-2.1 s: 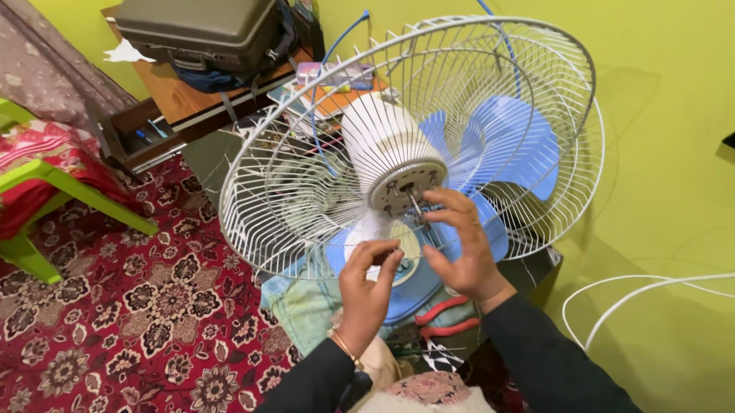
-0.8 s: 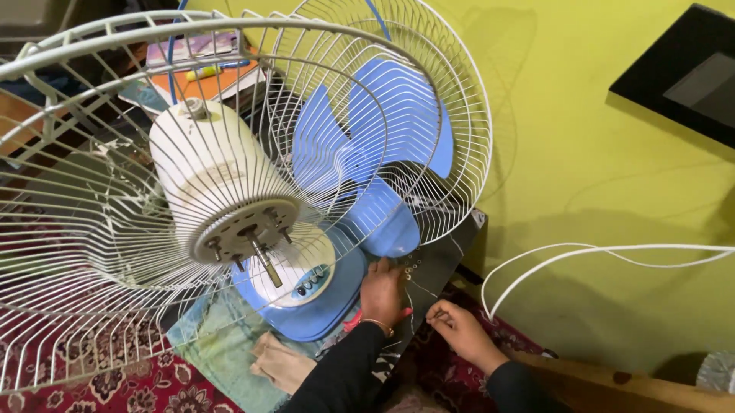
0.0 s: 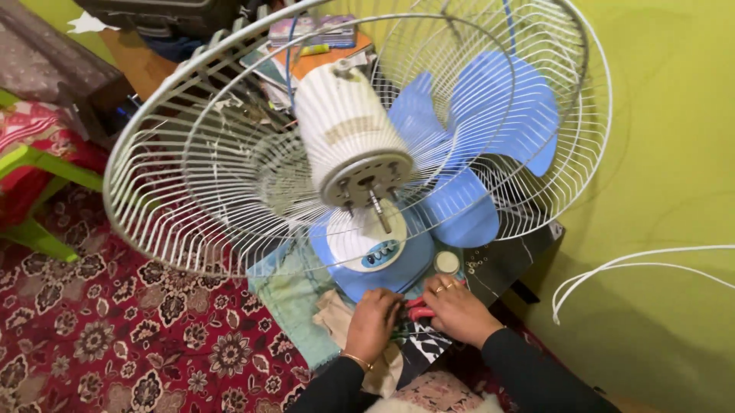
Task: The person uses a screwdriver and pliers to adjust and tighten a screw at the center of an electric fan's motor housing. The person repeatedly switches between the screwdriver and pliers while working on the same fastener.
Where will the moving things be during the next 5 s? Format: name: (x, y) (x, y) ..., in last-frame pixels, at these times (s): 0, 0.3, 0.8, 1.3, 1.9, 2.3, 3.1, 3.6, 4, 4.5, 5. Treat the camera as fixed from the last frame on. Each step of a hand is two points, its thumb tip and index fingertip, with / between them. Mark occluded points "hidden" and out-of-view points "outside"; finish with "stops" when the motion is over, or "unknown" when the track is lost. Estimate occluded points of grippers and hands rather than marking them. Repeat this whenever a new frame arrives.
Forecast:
red-handled pliers: (417, 309) (418, 298) (372, 297) (354, 287) (367, 265) (368, 264) (372, 266) (389, 249) (373, 259) (374, 255) (365, 264)
left hand: (398, 306)/(400, 298) (371, 302)/(376, 286) (343, 295)/(342, 276) (340, 273)/(333, 254) (157, 205)/(75, 191) (148, 201)/(143, 181) (171, 218)/(148, 188) stops
right hand: (439, 319)/(430, 298) (451, 310)/(441, 295) (406, 336)/(371, 291) (379, 325)/(362, 296) (403, 297)/(363, 278) (404, 297)/(364, 275) (406, 292)/(386, 274) (417, 277)/(381, 254) (409, 279)/(371, 260) (413, 282)/(368, 260) (401, 290)/(367, 269)

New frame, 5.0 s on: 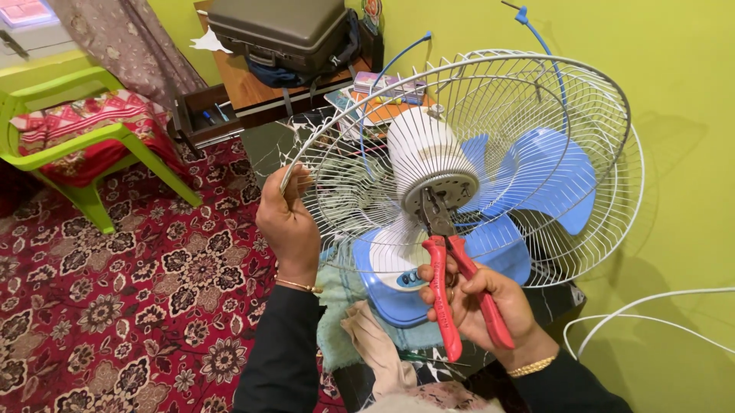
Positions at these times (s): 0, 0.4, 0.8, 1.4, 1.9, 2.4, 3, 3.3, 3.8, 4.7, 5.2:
right hand: (469, 284)/(442, 263) (480, 283)/(447, 265) (478, 283)/(442, 261) (469, 284)/(453, 268) (477, 286)/(435, 255) (476, 282)/(446, 260) (463, 288)/(440, 268) (476, 284)/(429, 254) (476, 285)/(438, 264) stops

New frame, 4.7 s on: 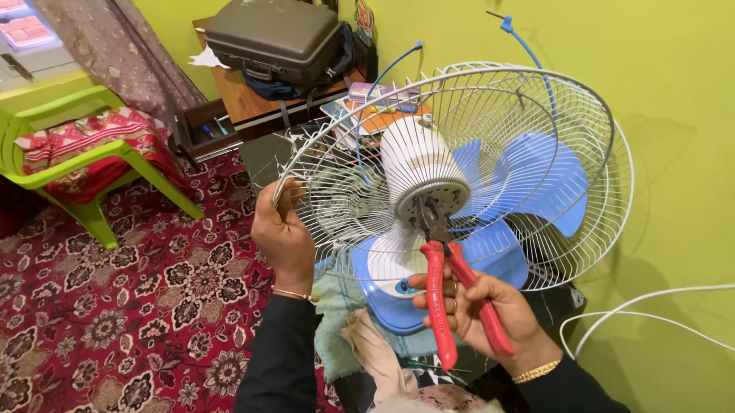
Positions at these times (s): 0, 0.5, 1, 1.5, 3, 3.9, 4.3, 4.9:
right hand: (473, 292)/(428, 266) (470, 292)/(431, 265) (468, 290)/(431, 267) (468, 292)/(419, 265) (468, 297)/(422, 259) (462, 295)/(443, 273) (473, 305)/(424, 268) (470, 290)/(435, 265)

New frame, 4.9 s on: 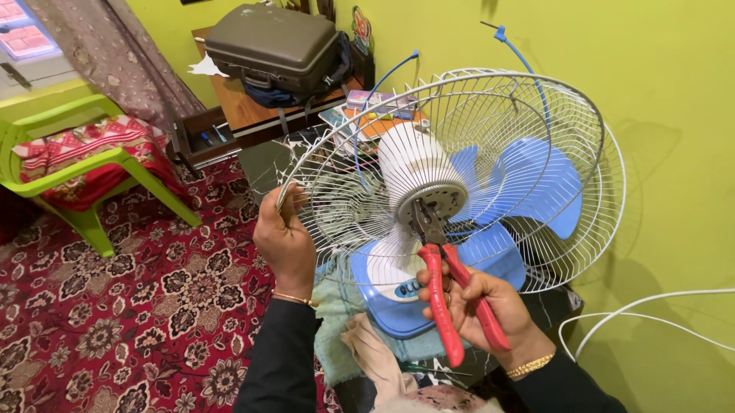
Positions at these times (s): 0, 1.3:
red-handled pliers: (443, 262) (420, 343)
right hand: (467, 290)/(433, 265) (431, 352)/(423, 337)

